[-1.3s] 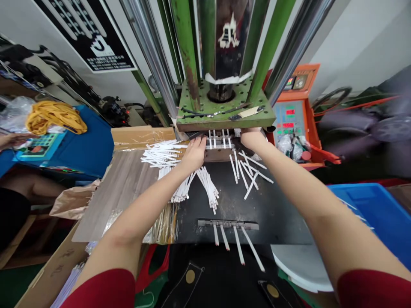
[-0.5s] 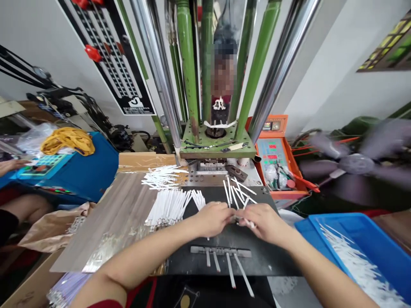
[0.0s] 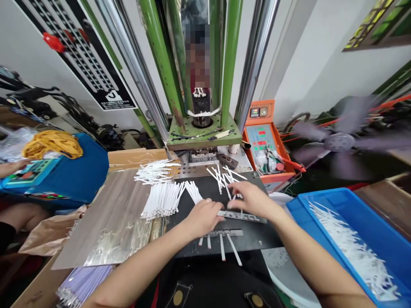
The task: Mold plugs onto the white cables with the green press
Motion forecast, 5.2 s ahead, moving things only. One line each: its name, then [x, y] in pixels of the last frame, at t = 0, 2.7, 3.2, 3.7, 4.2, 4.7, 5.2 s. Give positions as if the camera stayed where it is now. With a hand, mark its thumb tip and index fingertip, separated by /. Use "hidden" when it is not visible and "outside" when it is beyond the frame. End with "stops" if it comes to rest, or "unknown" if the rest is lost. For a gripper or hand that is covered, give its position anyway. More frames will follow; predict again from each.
slotted metal jig bar: [243, 216] hidden hidden [238, 216] [217, 232] [209, 227] [209, 225]
left hand: [224, 215]/[223, 209] [176, 258]/[178, 245] unknown

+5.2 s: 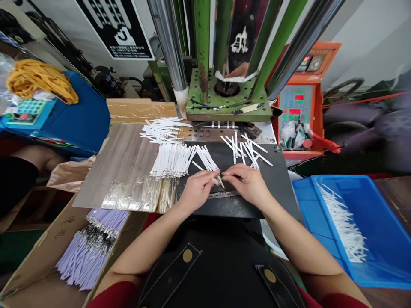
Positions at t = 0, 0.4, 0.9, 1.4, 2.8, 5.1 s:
slotted metal jig bar: [222, 194] [224, 194] [223, 193] [217, 194] [224, 194] [224, 119]
slotted metal jig bar: [223, 126] [223, 126] [223, 126] [223, 126] [223, 126] [254, 189]
bunch of white cables: [223, 125] [223, 125] [223, 125] [223, 125] [223, 125] [300, 166]
short white cable: [214, 181] [209, 201] [220, 209] [218, 214] [218, 214] [220, 119]
short white cable: [230, 176] [249, 200] [244, 219] [237, 212] [237, 213] [230, 120]
short white cable: hidden hidden hidden hidden [205, 207] [215, 119]
short white cable: hidden hidden hidden hidden [248, 211] [235, 120]
left hand: [213, 179]/[221, 176] [217, 196]/[221, 202] [217, 197]/[219, 202] [208, 187]/[212, 189] [209, 197]/[212, 199] [237, 187]/[240, 182]
right hand: [226, 176]/[225, 180] [235, 196]/[229, 199] [235, 202]/[226, 202] [226, 184]/[221, 173] [240, 196]/[234, 191] [303, 145]/[283, 154]

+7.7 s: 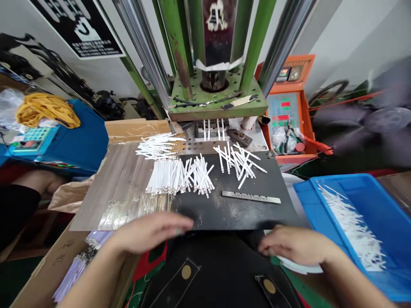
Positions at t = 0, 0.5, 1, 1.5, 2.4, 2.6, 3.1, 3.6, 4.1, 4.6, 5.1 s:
slotted metal jig bar: [251, 198] [251, 198] [251, 198] [241, 200] [230, 202] [230, 202] [230, 202] [237, 202] stops
short white cable: hidden hidden hidden hidden hidden hidden [221, 186] [237, 192] [234, 213] [233, 223] [241, 222]
short white cable: hidden hidden hidden hidden hidden [242, 190] [238, 189] [259, 195] [241, 214] [236, 221] [249, 220]
short white cable: hidden hidden hidden hidden hidden hidden hidden hidden [261, 214] [250, 226] [255, 220]
left hand: [182, 219]/[196, 212] [172, 231]/[175, 237] unknown
right hand: [261, 235]/[252, 241] [268, 220]/[262, 216] [263, 231]/[262, 234] [246, 200]/[246, 197] [230, 178]/[231, 179] [249, 185]/[249, 186] [247, 190]/[246, 193] [246, 196]/[244, 199] [247, 204]/[240, 204] [248, 210]/[235, 209] [255, 204]/[247, 206]

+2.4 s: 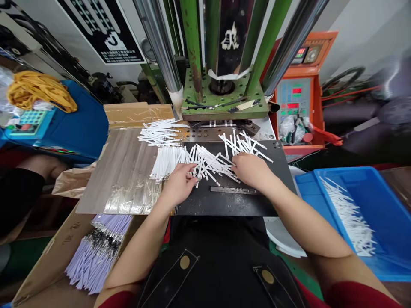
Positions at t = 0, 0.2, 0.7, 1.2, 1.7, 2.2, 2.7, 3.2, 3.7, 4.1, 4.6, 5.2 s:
slotted metal jig bar: [220, 123] [220, 123] [220, 123] [220, 123] [220, 123] [220, 123] [220, 123] [220, 123] [220, 123] [220, 123] [220, 123] [224, 110]
slotted metal jig bar: [233, 190] [233, 190] [233, 190] [242, 190] [242, 190] [240, 189] [243, 189] [232, 189] [232, 190] [236, 189] [238, 196] [237, 196]
short white cable: hidden hidden [228, 173] [244, 179] [240, 199] [238, 209] [247, 208] [244, 208] [244, 208] [243, 208] [239, 216] [240, 216]
short white cable: hidden [248, 178] [245, 176] [267, 182] [248, 200] [242, 207] [255, 206] [253, 206] [253, 206] [252, 206] [250, 215] [249, 214]
short white cable: hidden hidden hidden hidden [269, 201] [256, 212] [261, 207] [255, 210] [255, 210] [254, 209] [252, 217] [252, 214]
short white cable: hidden hidden hidden hidden hidden hidden hidden hidden [173, 174] [216, 195] [220, 205] [223, 210]
left hand: [194, 178]/[196, 166] [184, 177]/[190, 168] [225, 180]/[229, 159] [236, 186]/[241, 188] [235, 188]/[240, 187] [234, 191]/[240, 193] [236, 191]/[240, 192] [196, 179]/[196, 172] [179, 177]/[182, 174] [225, 190]/[229, 193] [223, 195]/[223, 200] [208, 135]/[218, 129]
right hand: [236, 166]/[237, 167] [256, 173]/[255, 174] [255, 177]/[254, 181] [254, 183]/[251, 186] [255, 191]/[247, 191] [254, 197]/[242, 196] [262, 192]/[254, 193] [255, 196]/[249, 191] [253, 197]/[247, 190] [255, 193]/[249, 187] [250, 196]/[243, 194] [238, 98]/[236, 103]

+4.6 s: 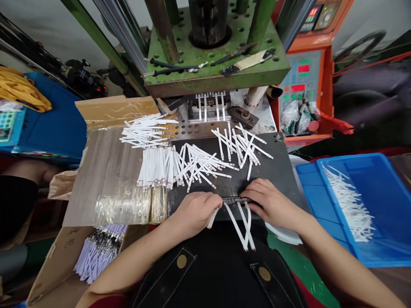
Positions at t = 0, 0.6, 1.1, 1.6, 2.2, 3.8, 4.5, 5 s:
slotted metal jig bar: [211, 96] [212, 104] [213, 99] [257, 190] [251, 189] stops
slotted metal jig bar: [234, 200] [233, 200] [233, 200] [233, 200] [233, 200] [212, 109] stops
left hand: [216, 204]/[216, 209] [197, 132]/[209, 125] unknown
right hand: [247, 201]/[239, 198] [231, 85]/[229, 91] [233, 101]/[230, 102] unknown

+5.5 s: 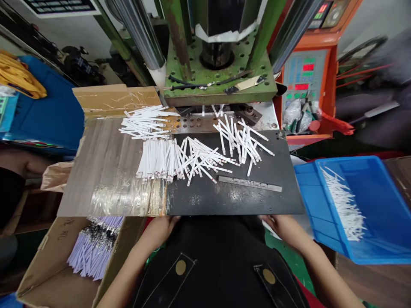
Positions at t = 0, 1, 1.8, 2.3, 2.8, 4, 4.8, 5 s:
slotted metal jig bar: [250, 184] [250, 184] [250, 184] [228, 191] [222, 188] [217, 191] [225, 198] [223, 200]
short white cable: hidden hidden [220, 183] [226, 212] [219, 185] [218, 215] [213, 221] [213, 223]
short white cable: hidden hidden [262, 186] [243, 217] [230, 175] [235, 202] [233, 207] [231, 207]
short white cable: hidden hidden hidden hidden hidden [193, 174] [212, 208] [210, 211]
right hand: [265, 215]/[260, 215] [226, 171]/[224, 169] [242, 186]/[240, 189] [240, 199]/[231, 200] [237, 181]/[228, 176] [236, 196]/[229, 193] [235, 181]/[228, 180] [225, 159]/[213, 154]

